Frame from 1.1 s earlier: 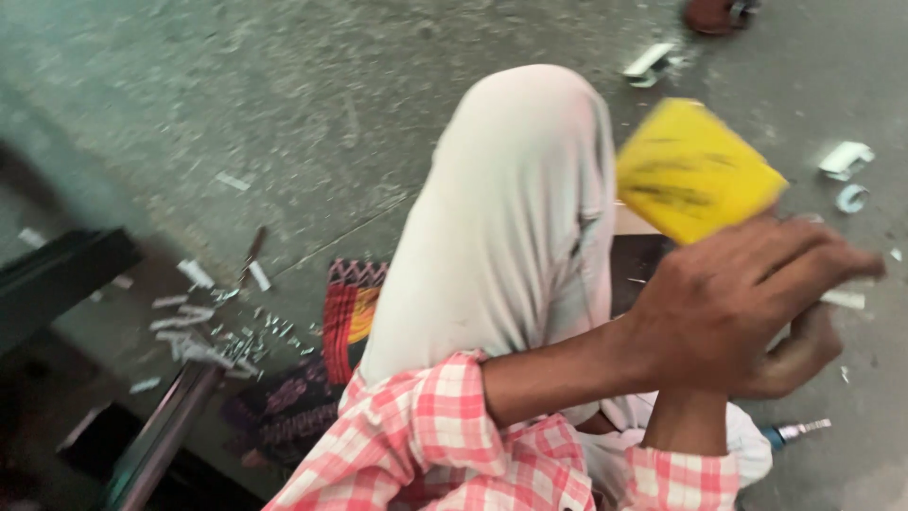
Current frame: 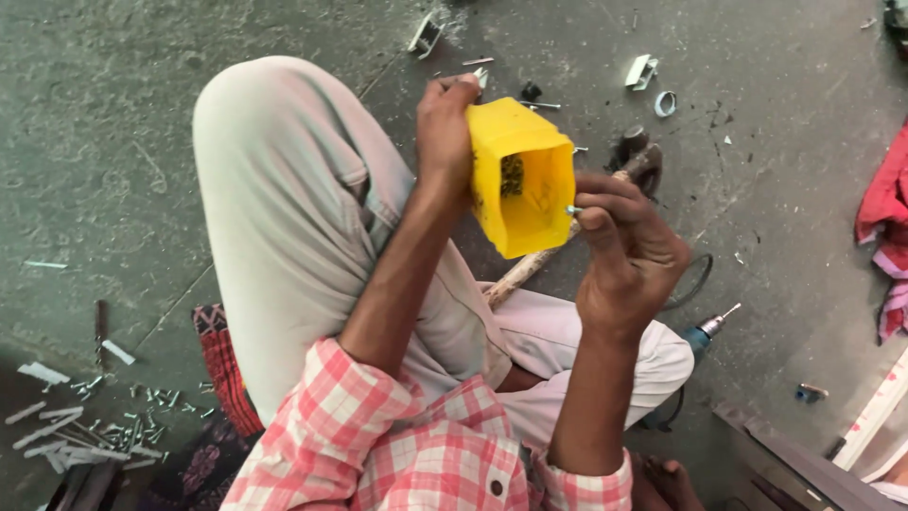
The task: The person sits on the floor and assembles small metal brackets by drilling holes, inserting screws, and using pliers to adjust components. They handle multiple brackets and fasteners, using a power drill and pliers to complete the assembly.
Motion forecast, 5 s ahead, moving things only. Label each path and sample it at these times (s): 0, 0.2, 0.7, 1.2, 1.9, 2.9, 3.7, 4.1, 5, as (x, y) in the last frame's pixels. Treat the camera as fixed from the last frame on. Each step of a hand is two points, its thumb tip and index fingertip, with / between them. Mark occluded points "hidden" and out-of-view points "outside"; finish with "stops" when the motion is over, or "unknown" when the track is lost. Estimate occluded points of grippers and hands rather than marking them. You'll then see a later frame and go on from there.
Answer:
yellow plastic screw container: (521, 173) (512, 179) (508, 176) (513, 168) (527, 185) (503, 198) (496, 185) (488, 163) (469, 114)
small white metal bracket: (477, 80) (477, 82) (475, 77) (457, 83) (481, 85) (509, 89) (478, 86) (504, 59) (587, 183)
small silver screw: (573, 212) (591, 222) hidden hidden hidden hidden hidden hidden (756, 344)
left hand: (470, 82)/(475, 90) (470, 81)/(474, 90) (468, 77)/(472, 87) (461, 73)/(460, 75) (491, 73)/(485, 75) (506, 87)/(503, 96) (489, 81)/(485, 86) (518, 61)/(507, 49) (588, 138)/(595, 125)
right hand: (582, 212)/(588, 198) (596, 225)/(616, 206) (585, 206)/(599, 196) (538, 179)/(549, 156) (539, 215)/(548, 199) (557, 287)/(555, 255) (529, 215)/(554, 196) (698, 306)/(701, 302) (770, 335)/(768, 335)

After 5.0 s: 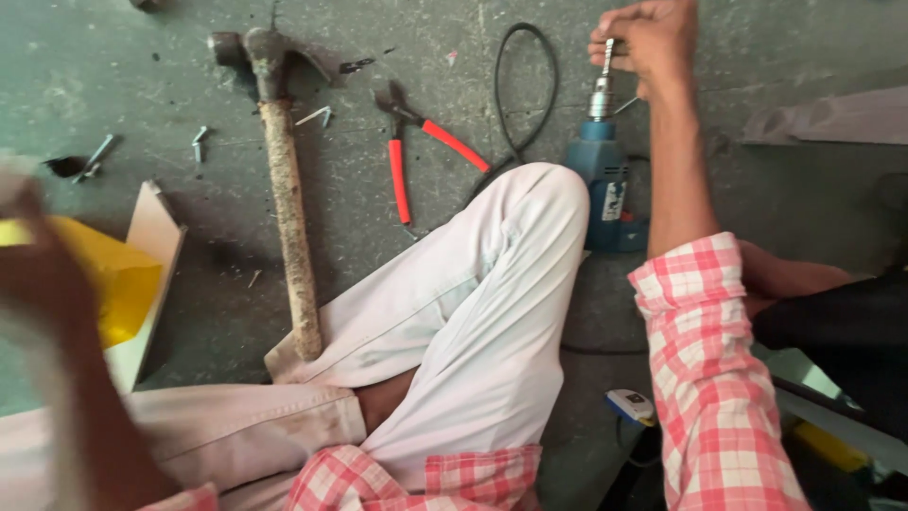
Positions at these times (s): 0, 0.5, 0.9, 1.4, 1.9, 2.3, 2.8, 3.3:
small white metal bracket: (141, 249) (261, 234) (282, 230) (274, 228) (267, 228) (213, 261) (156, 299) (81, 334)
blue power drill: (599, 177) (599, 177) (599, 177) (599, 177) (584, 175) (584, 171) (570, 178) (683, 176)
small silver screw: (610, 45) (605, 33) (605, 30) (603, 14) (593, 35) (563, 26) (518, 44) (598, 11)
left hand: (86, 208)/(58, 199) (272, 244)/(253, 222) (287, 241)/(268, 218) (281, 241)/(261, 218) (276, 240)/(255, 219) (193, 289)/(209, 254) (111, 307)/(149, 276) outside/(71, 300)
right hand: (615, 16)/(612, 19) (618, 10)/(614, 4) (612, 9)/(610, 4) (600, 62)/(610, 39) (544, 230)/(609, 173) (551, 222)/(598, 175) (561, 215)/(589, 173) (679, 246)/(673, 191)

